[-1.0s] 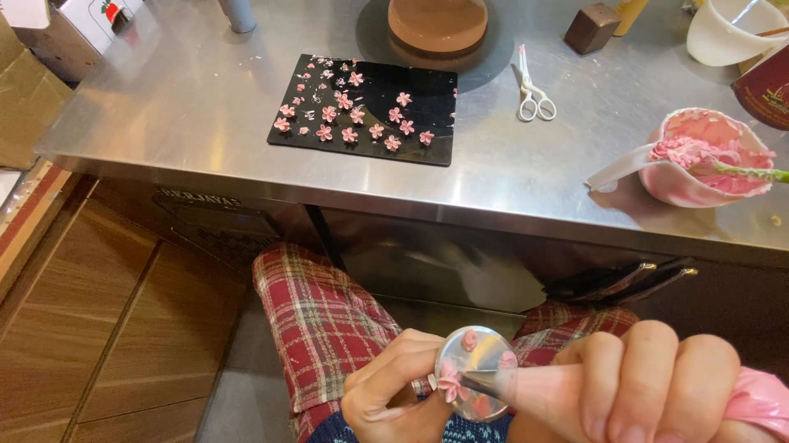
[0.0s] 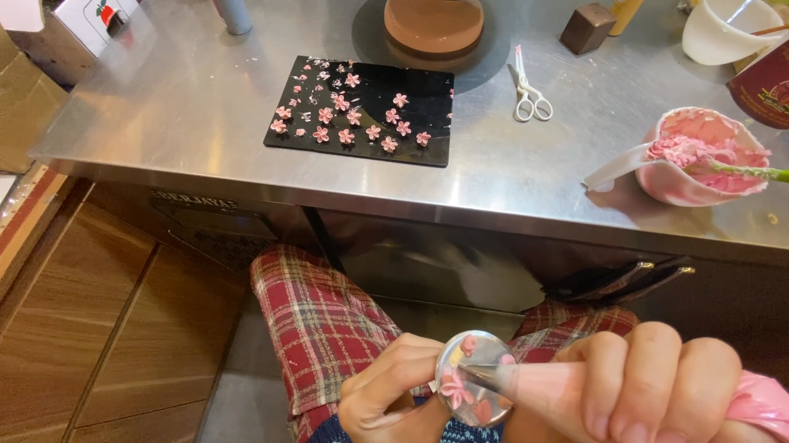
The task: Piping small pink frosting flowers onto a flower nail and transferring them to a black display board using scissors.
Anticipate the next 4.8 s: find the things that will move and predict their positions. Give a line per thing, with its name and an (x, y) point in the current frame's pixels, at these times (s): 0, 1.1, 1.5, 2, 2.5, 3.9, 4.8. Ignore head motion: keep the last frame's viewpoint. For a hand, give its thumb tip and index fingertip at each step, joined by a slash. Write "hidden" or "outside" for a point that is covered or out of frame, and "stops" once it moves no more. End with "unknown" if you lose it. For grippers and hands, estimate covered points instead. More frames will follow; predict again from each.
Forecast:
metal flower nail: (476, 378) (473, 367) (438, 341) (439, 340) (442, 345) (447, 353) (263, 287)
pink frosting piping bag: (629, 394) (632, 407) (637, 401) (607, 394) (603, 393) (617, 403) (511, 51)
pink frosting flower: (455, 389) (447, 385) (416, 361) (439, 374) (440, 380) (455, 391) (267, 315)
left hand: (475, 369)/(462, 359) (464, 378)/(455, 360) (434, 335)/(423, 330) (446, 343)/(421, 333) (446, 343)/(423, 342) (451, 345)/(429, 347) (271, 299)/(242, 294)
right hand: (728, 424)/outside (707, 421)/(678, 439) (748, 400)/(718, 442) (725, 422)/outside (714, 409)/outside (678, 392)/(653, 430) (535, 45)/outside

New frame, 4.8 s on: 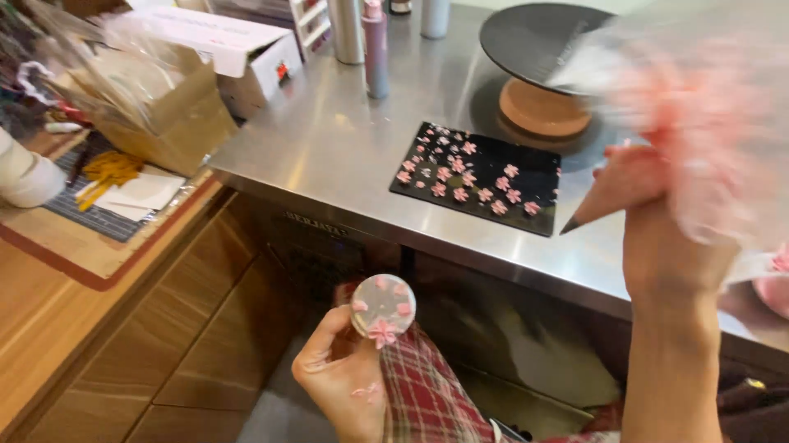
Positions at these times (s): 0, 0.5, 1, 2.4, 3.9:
metal flower nail: (383, 306) (353, 286) (332, 272) (522, 239) (418, 270)
pink frosting piping bag: (660, 154) (308, 121) (314, 117) stops
white scissors: (629, 178) (629, 178) (629, 178) (599, 242) (577, 208)
pink frosting flower: (382, 332) (340, 307) (311, 289) (511, 251) (525, 213)
right hand: (691, 155)/(703, 99) (278, 158)/(276, 130) (560, 157)/(567, 155) (660, 281)/(634, 222) (610, 224)/(596, 200)

